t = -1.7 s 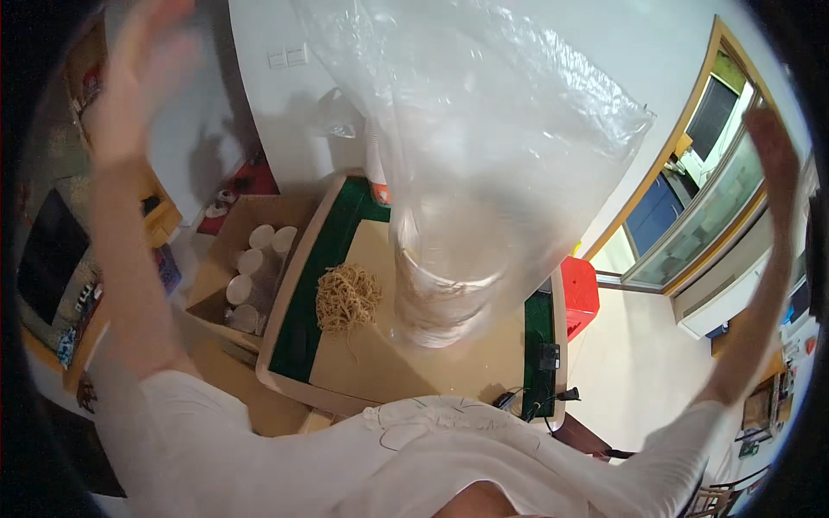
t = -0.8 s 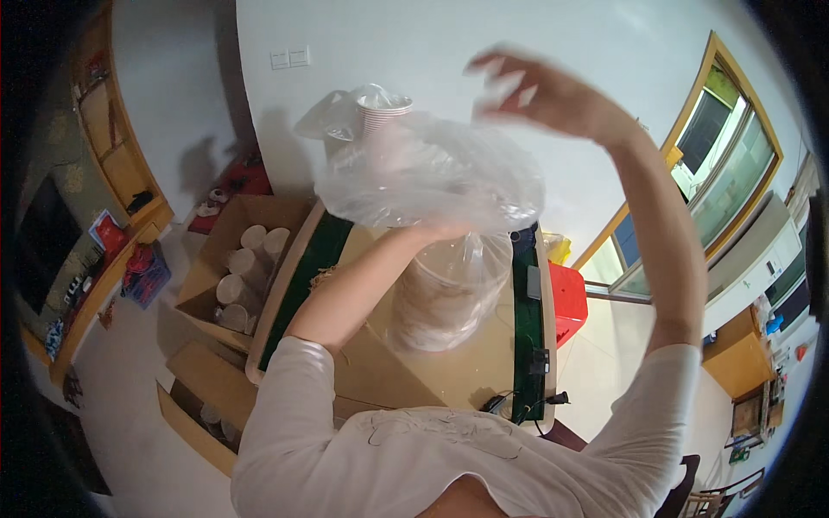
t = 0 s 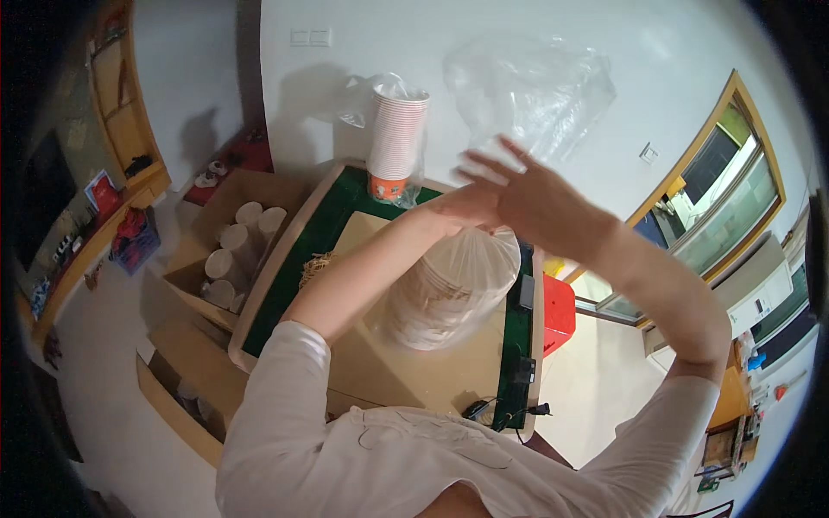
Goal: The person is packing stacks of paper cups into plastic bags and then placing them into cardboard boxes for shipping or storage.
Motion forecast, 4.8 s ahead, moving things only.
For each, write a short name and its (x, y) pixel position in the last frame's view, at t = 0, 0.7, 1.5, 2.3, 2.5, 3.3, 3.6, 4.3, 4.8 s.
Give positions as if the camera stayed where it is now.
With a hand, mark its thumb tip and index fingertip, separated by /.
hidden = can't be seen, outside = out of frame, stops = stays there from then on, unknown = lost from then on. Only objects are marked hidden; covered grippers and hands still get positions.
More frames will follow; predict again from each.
large clear plastic bag: (505, 142) (529, 269) (495, 230) (488, 233) (485, 248) (479, 269) stops
left hand: (521, 212)/(522, 214) (514, 226)/(519, 216) (562, 188)/(552, 199) (488, 188)/(502, 170) (483, 201)/(474, 188) (493, 232)/(501, 236) (497, 237)/(495, 237) (499, 217)/(497, 213) (501, 216)/(501, 217)
right hand: (511, 216)/(458, 197) (578, 298)/(554, 258) (572, 227)/(566, 209) (606, 132)/(583, 122) (541, 200)/(533, 194) (515, 242)/(516, 225) (515, 252)/(509, 228) (510, 242)/(521, 222) (504, 241)/(517, 227)

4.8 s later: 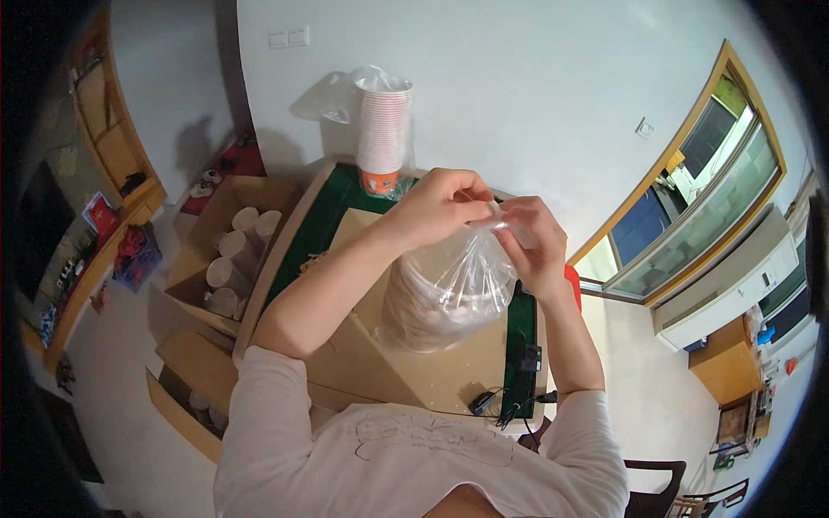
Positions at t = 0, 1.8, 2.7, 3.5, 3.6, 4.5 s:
stack of paper cups with twine handles: (443, 291) (205, 190) (215, 260) (238, 271) stops
large clear plastic bag: (469, 265) (229, 128) (214, 254) (234, 265) stops
left hand: (487, 205)/(488, 206) (246, 340)/(239, 336) (252, 345)/(247, 344) (253, 361)/(247, 358) (258, 346)/(252, 341) (255, 353)/(247, 347)
right hand: (494, 232)/(506, 215) (233, 23)/(224, 32) (214, 236)/(220, 242) (255, 282)/(250, 278) (278, 230)/(271, 226) (288, 256)/(289, 257)

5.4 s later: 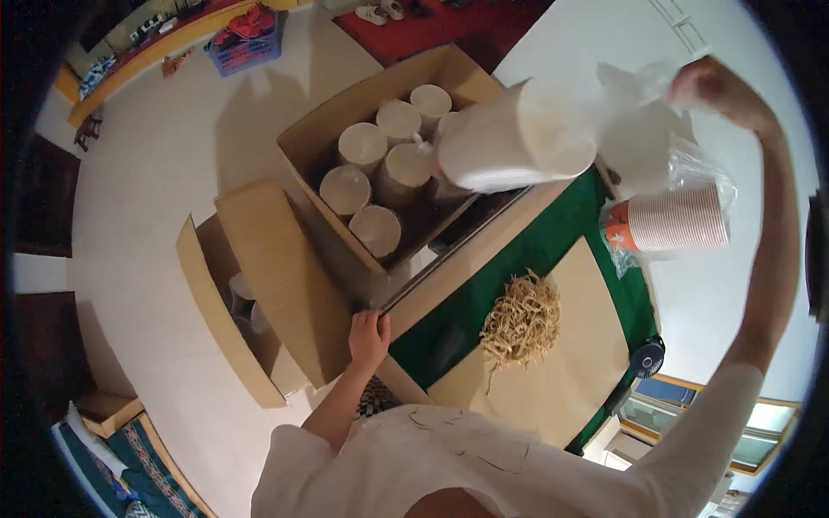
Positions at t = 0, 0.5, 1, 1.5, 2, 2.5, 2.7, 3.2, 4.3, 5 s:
stack of paper cups with twine handles: (405, 170) (405, 170) (405, 170) (400, 164) (401, 178) (418, 208) (424, 197) stops
large clear plastic bag: (408, 163) (408, 163) (408, 163) (404, 157) (401, 178) (418, 208) (424, 197) stops
stack of orange paper cups: (512, 139) (627, 274) (653, 319) (663, 339) (667, 346) (665, 344) (663, 344) (663, 338) (660, 330) (659, 330)
clear plastic cup sleeve: (563, 126) (657, 269) (676, 320) (683, 344) (688, 352) (686, 350) (684, 350) (683, 344) (682, 334) (682, 333)
large open cardboard box: (386, 158) (386, 158) (386, 158) (386, 158) (386, 158) (386, 158) (386, 158) (411, 159) stops
left hand: (385, 320)/(378, 315) (382, 316)/(378, 312) (384, 244)/(381, 236) (421, 175)/(428, 163) (414, 180)/(411, 181) (427, 211)/(426, 210) (434, 216)/(431, 213) (467, 228)/(463, 225) (442, 249)/(445, 242) (458, 228)/(454, 226)

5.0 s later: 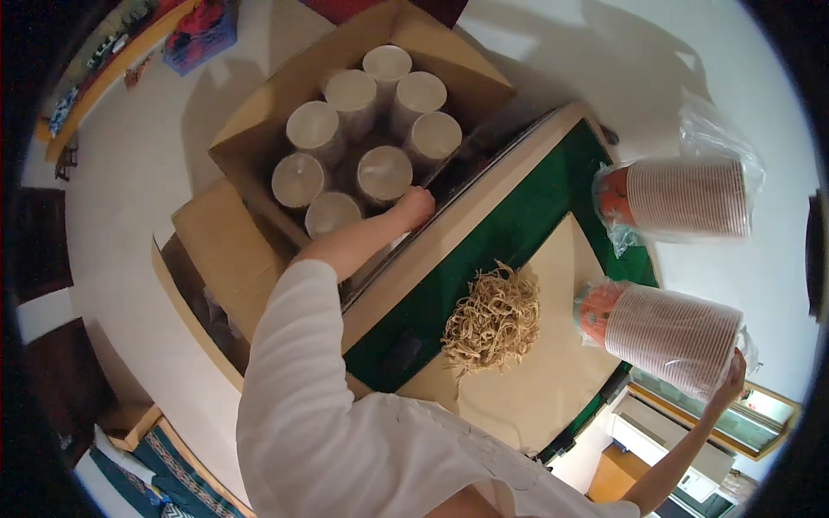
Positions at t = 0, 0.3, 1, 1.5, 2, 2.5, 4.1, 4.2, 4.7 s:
left hand: (422, 209)/(417, 207) (434, 188)/(431, 182) (417, 191)/(414, 193) (399, 218)/(408, 202) (434, 173)/(425, 171) (436, 173)/(426, 172) (359, 231)/(350, 242) (356, 231)/(348, 244) (403, 360)/(398, 343)
right hand: (736, 367)/(740, 352) (737, 371)/(739, 357) (736, 371)/(739, 358) (736, 362)/(740, 349) (735, 365)/(738, 351) (735, 368)/(741, 353) (747, 373)/(765, 362) (748, 378)/(767, 368) (689, 456)/(708, 452)

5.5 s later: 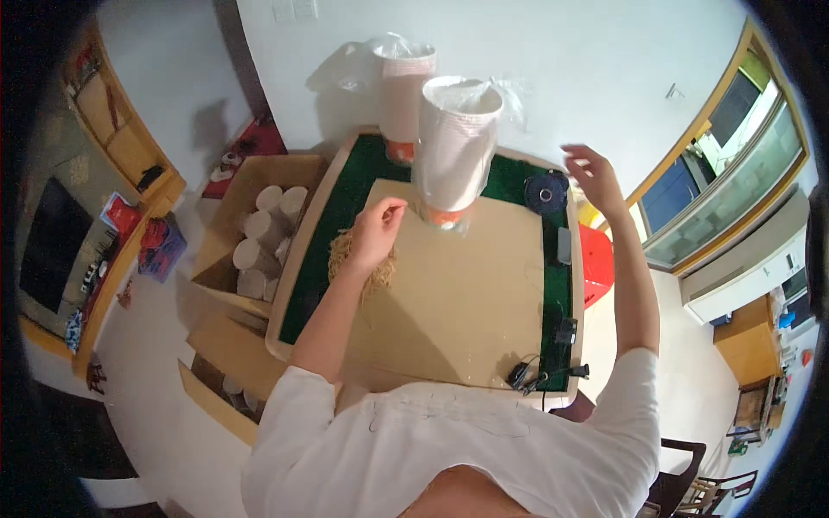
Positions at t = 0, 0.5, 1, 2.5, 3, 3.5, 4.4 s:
stack of orange paper cups: (455, 153) (455, 153) (470, 159) (478, 253) (490, 249) (471, 261) (523, 258)
clear plastic cup sleeve: (464, 123) (473, 112) (523, 86) (471, 214) (519, 217) (471, 291) (522, 257)
left hand: (399, 210)/(400, 204) (450, 108)/(450, 104) (504, 73)/(504, 77) (420, 271)/(433, 270) (424, 207)/(449, 196) (416, 284)/(422, 283) (423, 286)/(431, 290)
right hand: (568, 164)/(564, 148) (510, 87)/(511, 81) (529, 51)/(524, 37) (489, 298)/(489, 291) (548, 224)/(539, 212) (488, 293)/(496, 280) (578, 227)/(583, 235)

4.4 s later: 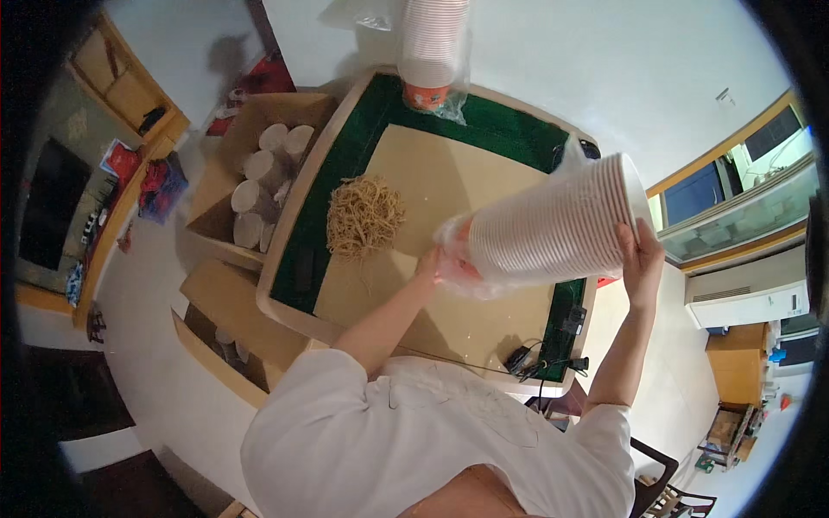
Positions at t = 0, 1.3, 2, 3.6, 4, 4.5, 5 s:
stack of orange paper cups: (544, 233) (431, 80) (451, 145) (449, 131) stops
clear plastic cup sleeve: (544, 233) (478, 91) (453, 136) outside (446, 271) (412, 352) (407, 303)
left hand: (432, 245)/(439, 250) (355, 50)/(337, 63) (441, 31)/(424, 30) outside (419, 292)/(421, 247) (420, 320)/(434, 308) (373, 302)/(403, 300)

